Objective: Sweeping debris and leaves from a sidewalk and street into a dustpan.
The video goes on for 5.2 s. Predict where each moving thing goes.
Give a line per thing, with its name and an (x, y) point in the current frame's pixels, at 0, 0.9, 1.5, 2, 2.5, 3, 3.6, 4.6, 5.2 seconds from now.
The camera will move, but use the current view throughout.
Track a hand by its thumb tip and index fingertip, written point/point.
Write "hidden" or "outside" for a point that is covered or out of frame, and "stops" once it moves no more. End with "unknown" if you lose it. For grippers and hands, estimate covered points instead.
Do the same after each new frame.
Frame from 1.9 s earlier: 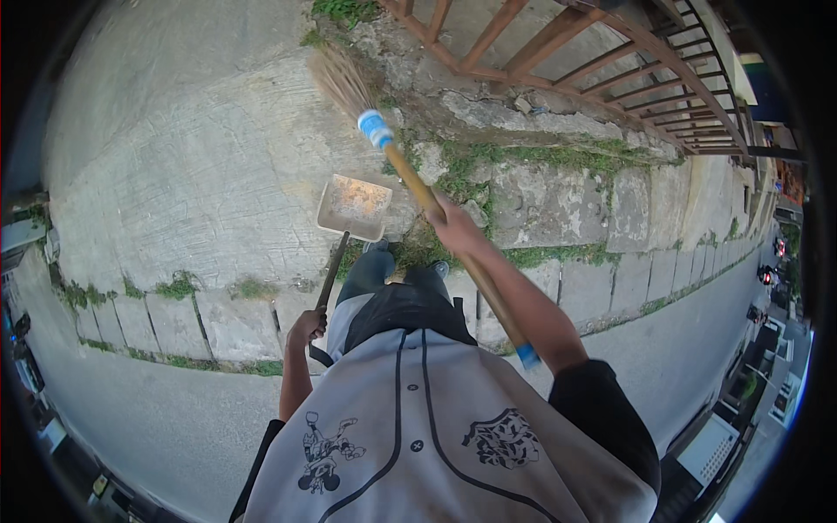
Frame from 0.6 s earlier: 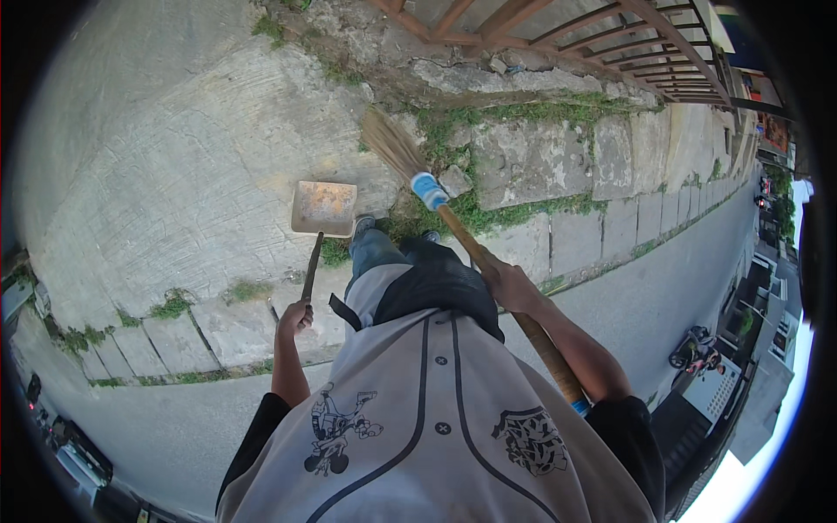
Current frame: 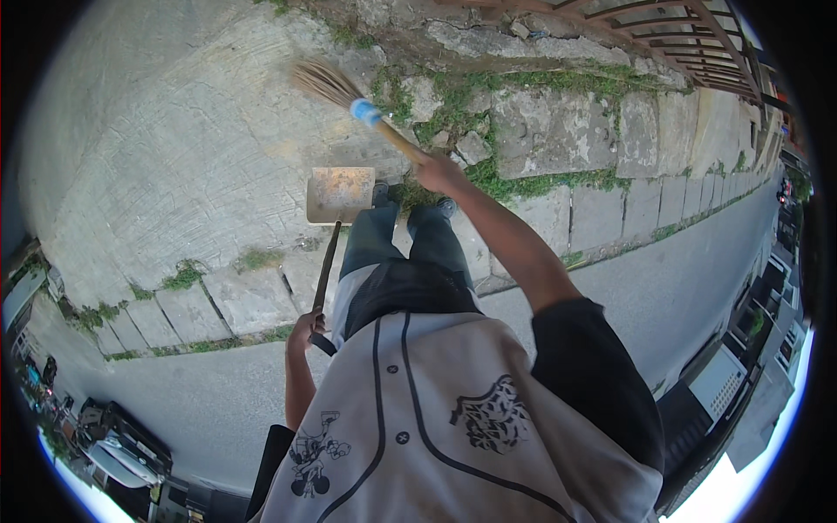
straw broom with wooden handle and blue bands: (386, 131) (529, 223) (477, 171) (568, 221) (538, 182) (572, 206) (612, 190) (653, 228) (612, 255)
beige long-handled dustpan: (340, 201) (335, 199) (357, 206) (377, 206) (386, 199) (389, 187) (418, 155) (557, 175) (579, 176)
left hand: (319, 306)/(318, 317) (313, 292)/(308, 302) (340, 298)/(341, 305) (364, 297)/(362, 307) (357, 303)/(357, 314) (365, 281)/(365, 292) (385, 250)/(386, 261) (530, 234)/(529, 237) (562, 196)/(560, 196)
right hand: (418, 170)/(411, 152) (552, 265)/(550, 256) (512, 221)/(509, 199) (592, 265)/(593, 245) (559, 224)/(559, 206) (599, 254)/(600, 236) (638, 231)/(636, 212) (653, 255)/(656, 244) (631, 284)/(623, 277)

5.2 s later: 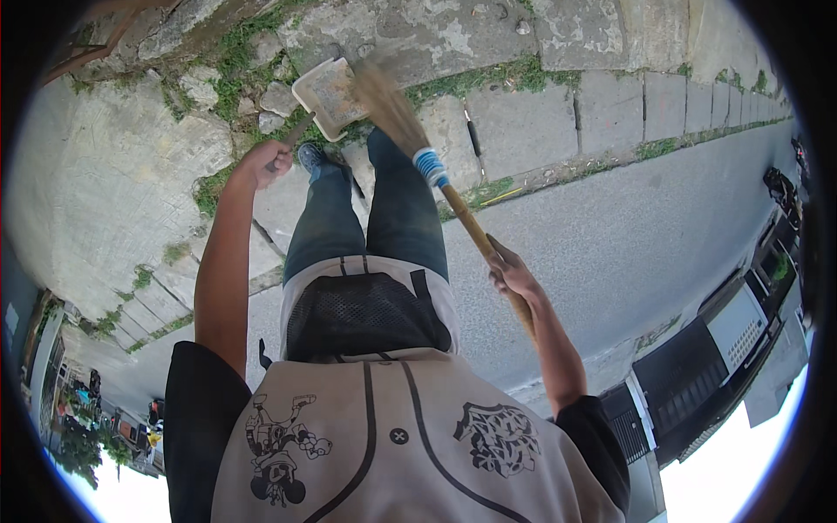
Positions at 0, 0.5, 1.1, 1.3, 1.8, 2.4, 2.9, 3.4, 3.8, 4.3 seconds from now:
straw broom with wooden handle and blue bands: (455, 201) (475, 174) (509, 114) (475, 84) (501, 97) (445, 177) (480, 173) (510, 104) (575, 91) (512, 146)
beige long-handled dustpan: (330, 99) (327, 103) (305, 106) (296, 101) (292, 98) (289, 106) (279, 160) (287, 114) (303, 78) (336, 54)
left hand: (288, 149)/(284, 150) (299, 150)/(295, 151) (279, 190)/(281, 191) (278, 175)/(283, 178) (271, 150)/(276, 153) (281, 142)/(281, 144) (250, 185)/(264, 181) (276, 174)/(282, 174) (297, 164)/(295, 161) (303, 121)/(304, 124)
right hand: (491, 254)/(490, 237) (491, 215)/(496, 200) (527, 153)/(528, 134) (489, 103)/(492, 92) (532, 138)/(529, 121) (493, 226)/(493, 205) (506, 236)/(512, 207) (542, 159)/(541, 140) (585, 131)/(590, 118) (545, 206)/(542, 191)

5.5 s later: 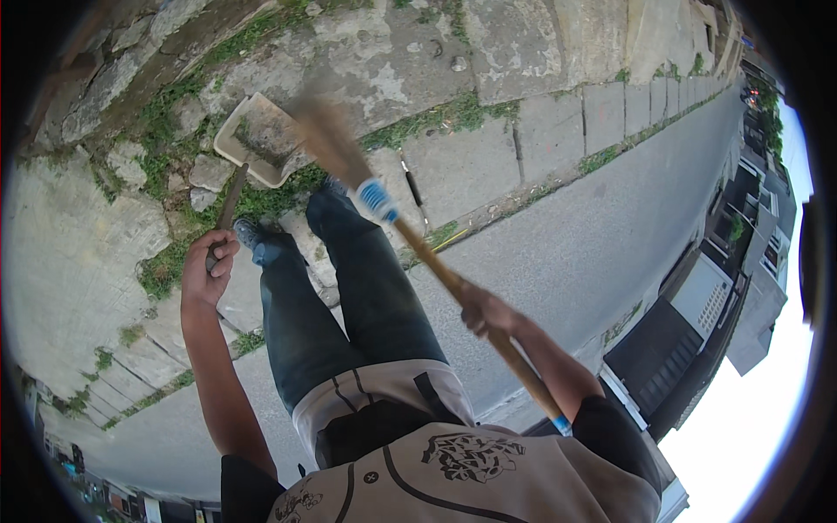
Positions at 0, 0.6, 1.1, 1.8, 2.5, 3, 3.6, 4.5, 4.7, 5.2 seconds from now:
straw broom with wooden handle and blue bands: (413, 241) (485, 161) (463, 273) (494, 313) (491, 277) (521, 259) (516, 279) (501, 275) (455, 314) (480, 286)
beige long-handled dustpan: (260, 143) (289, 140) (296, 145) (360, 244) (401, 244) (406, 243) (396, 246) (376, 253) stops
left hand: (219, 233)/(227, 236) (230, 226)/(237, 229) (229, 268)/(234, 269) (316, 352)/(315, 347) (371, 308)/(373, 310) (372, 302)/(375, 304) (364, 314)/(368, 313) (344, 309)/(348, 309) (343, 309)/(348, 309) (349, 304)/(354, 303)
right hand: (464, 280)/(452, 289) (486, 180)/(489, 168) (482, 329)/(474, 316) (497, 343)/(494, 331) (503, 303)/(502, 288) (524, 288)/(524, 272) (529, 310)/(528, 291) (508, 303)/(506, 284) (482, 334)/(475, 318) (497, 312)/(495, 293)

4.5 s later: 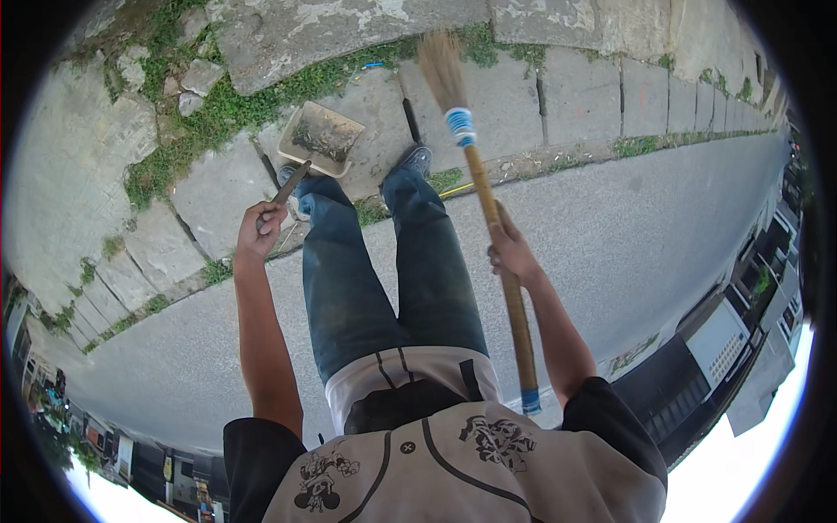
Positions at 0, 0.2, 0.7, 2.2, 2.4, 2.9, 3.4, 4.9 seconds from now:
straw broom with wooden handle and blue bands: (484, 194) (411, 239) (451, 203) (364, 263) (345, 268) (345, 299) (279, 329) (283, 325)
beige long-handled dustpan: (320, 143) (311, 139) (314, 142) (230, 205) (232, 203) (213, 225) (209, 241) (203, 244)
left hand: (268, 205)/(274, 206) (268, 206)/(274, 207) (277, 201)/(284, 202) (227, 245)/(224, 249) (227, 244)/(224, 247) (208, 303)/(207, 306) (202, 302)/(201, 304) (201, 292)/(200, 295)
right hand: (489, 233)/(492, 212) (444, 274)/(441, 254) (470, 243)/(473, 221) (376, 307)/(388, 275) (357, 294)/(365, 268) (366, 346)/(376, 314) (298, 343)/(299, 323) (309, 356)/(308, 322)

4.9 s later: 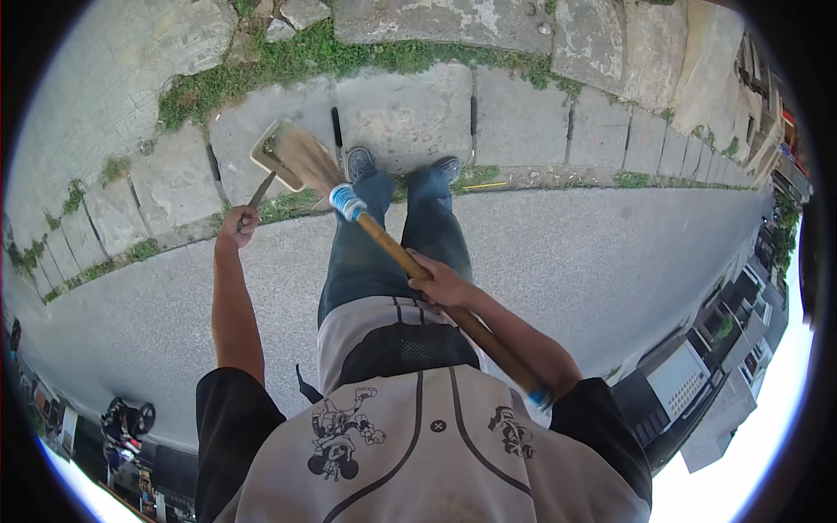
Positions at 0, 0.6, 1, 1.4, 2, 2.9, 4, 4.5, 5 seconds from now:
straw broom with wooden handle and blue bands: (387, 243) (399, 246) (395, 156) (361, 209) (384, 162) (418, 203) (368, 137) (250, 115) (229, 103)
beige long-handled dustpan: (277, 154) (282, 154) (276, 174) (265, 193) (265, 199) (268, 212) (230, 216) (204, 194) (197, 197)
left hand: (253, 208)/(250, 211) (253, 207)/(253, 210) (263, 249)/(263, 251) (266, 247)/(267, 248) (263, 283)/(260, 288) (271, 292)/(270, 297) (262, 279)/(263, 283) (219, 235)/(220, 236) (212, 222)/(212, 225)
right hand: (416, 277)/(414, 245) (422, 270)/(419, 244) (414, 186)/(415, 158) (380, 222)/(374, 209) (405, 185)/(403, 158) (443, 228)/(441, 204) (423, 178)/(414, 140) (263, 118)/(262, 102) (245, 99)/(250, 83)

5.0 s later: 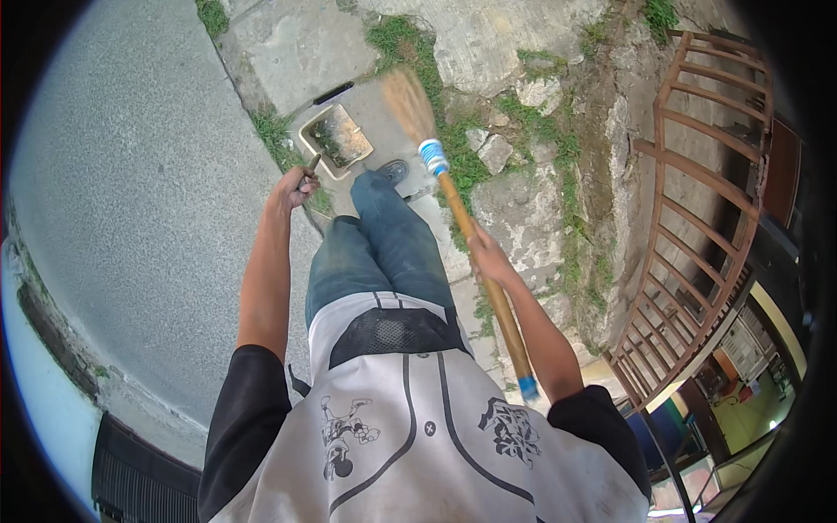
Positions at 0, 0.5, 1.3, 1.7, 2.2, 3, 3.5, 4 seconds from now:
straw broom with wooden handle and blue bands: (456, 207) (444, 236) (467, 206) (389, 60) outside outside (286, 15) (259, 114)
beige long-handled dustpan: (333, 144) (333, 138) (327, 98) (279, 13) outside (189, 11) outside outside
left hand: (312, 172)/(309, 173) (321, 164)/(318, 165) (257, 150)/(253, 153) (210, 55)/(207, 57) (150, 65)/(150, 66) (112, 76)/(110, 79) (130, 28)/(128, 31) (137, 5)/(133, 6)
right hand: (470, 241)/(473, 221) (466, 273)/(462, 254) (474, 257)/(473, 237) (380, 91)/(399, 78) outside (312, 26)/(327, 14) (269, 69)/(290, 54) (221, 167)/(245, 159)

